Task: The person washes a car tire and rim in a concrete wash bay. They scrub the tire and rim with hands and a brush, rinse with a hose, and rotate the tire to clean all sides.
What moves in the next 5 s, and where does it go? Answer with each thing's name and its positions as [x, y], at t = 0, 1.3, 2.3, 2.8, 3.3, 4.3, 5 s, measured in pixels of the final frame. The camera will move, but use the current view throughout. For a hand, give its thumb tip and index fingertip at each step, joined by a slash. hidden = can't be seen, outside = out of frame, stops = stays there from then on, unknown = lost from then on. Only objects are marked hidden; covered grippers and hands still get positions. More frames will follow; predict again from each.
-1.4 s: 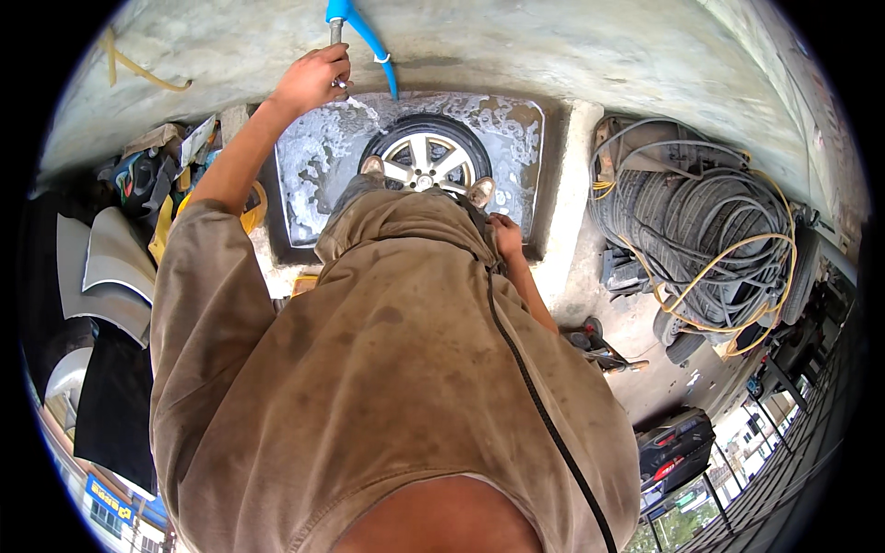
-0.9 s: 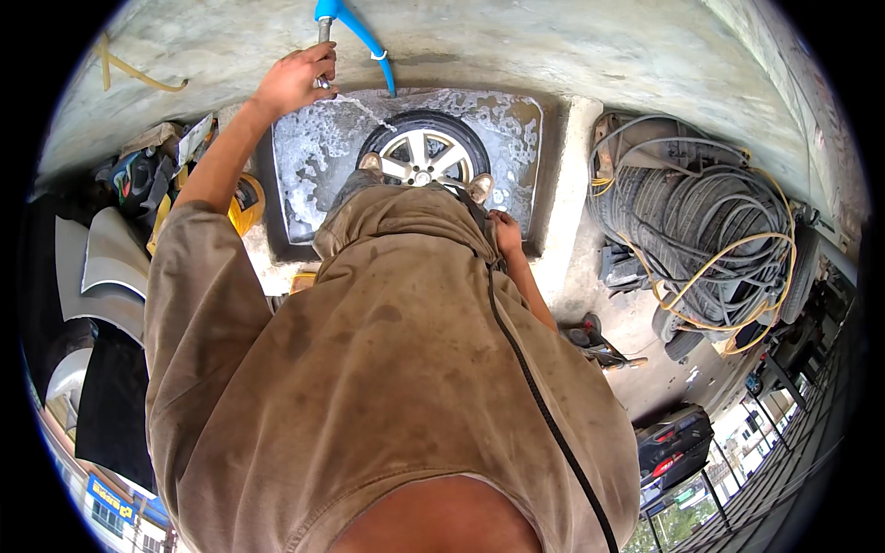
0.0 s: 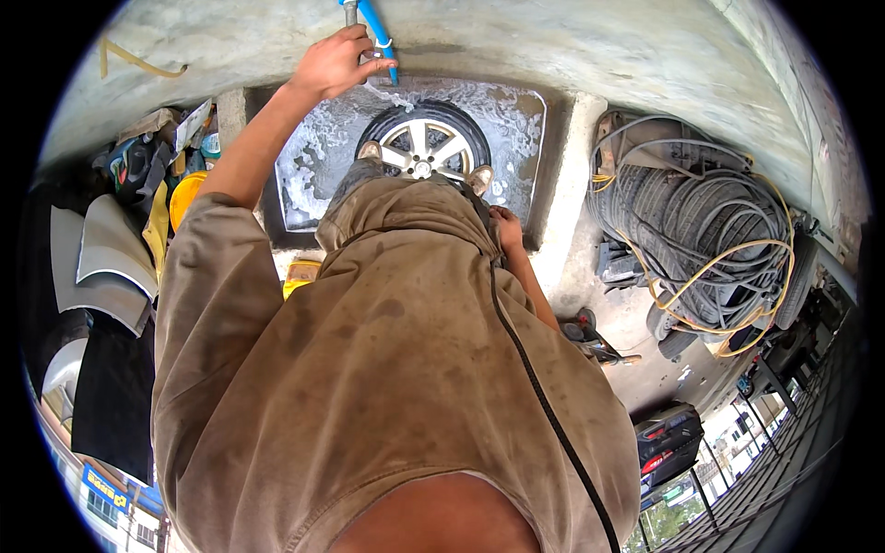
left hand: [389, 65]/[366, 54] [367, 87]/[373, 73] [332, 210]/[327, 206] [295, 197]/[293, 191] [288, 201]/[288, 195] stops
right hand: [490, 211]/[490, 208] [493, 213]/[493, 211] [491, 230]/[489, 234] [444, 224]/[446, 222] [436, 224]/[438, 223] [426, 229]/[428, 228] [429, 226]/[431, 225]

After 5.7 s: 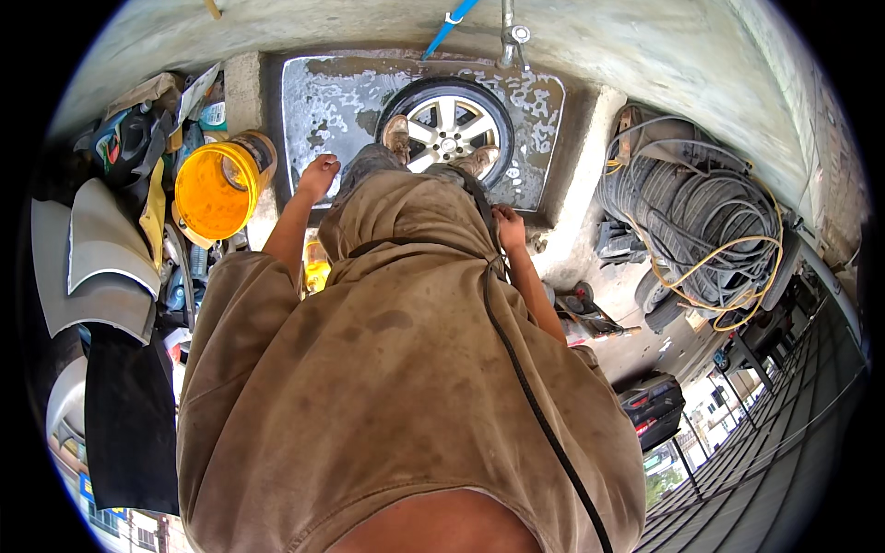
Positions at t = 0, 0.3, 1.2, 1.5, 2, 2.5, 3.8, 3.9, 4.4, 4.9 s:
right hand: [493, 210]/[492, 208] [492, 211]/[492, 209] [493, 210]/[492, 209] [494, 211]/[493, 209] [496, 210]/[494, 208] [489, 225]/[489, 224] [493, 231]/[490, 230] [499, 230]/[495, 229] [512, 229]/[504, 227] [505, 227]/[495, 223]

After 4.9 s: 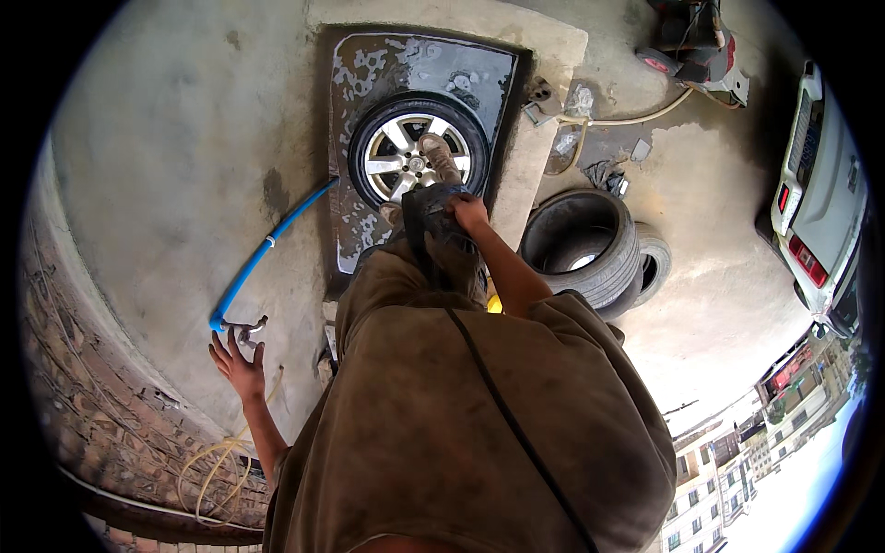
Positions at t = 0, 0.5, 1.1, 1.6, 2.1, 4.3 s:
left hand: [257, 345]/[229, 328] [264, 363]/[251, 347] [255, 344]/[246, 343] [262, 324]/[247, 316] [260, 313]/[243, 308] [468, 191]/[460, 189]
right hand: [451, 198]/[451, 202] [442, 204]/[441, 208] [453, 203]/[451, 206] [473, 224]/[476, 219] [496, 223]/[500, 218] [461, 164]/[450, 146]

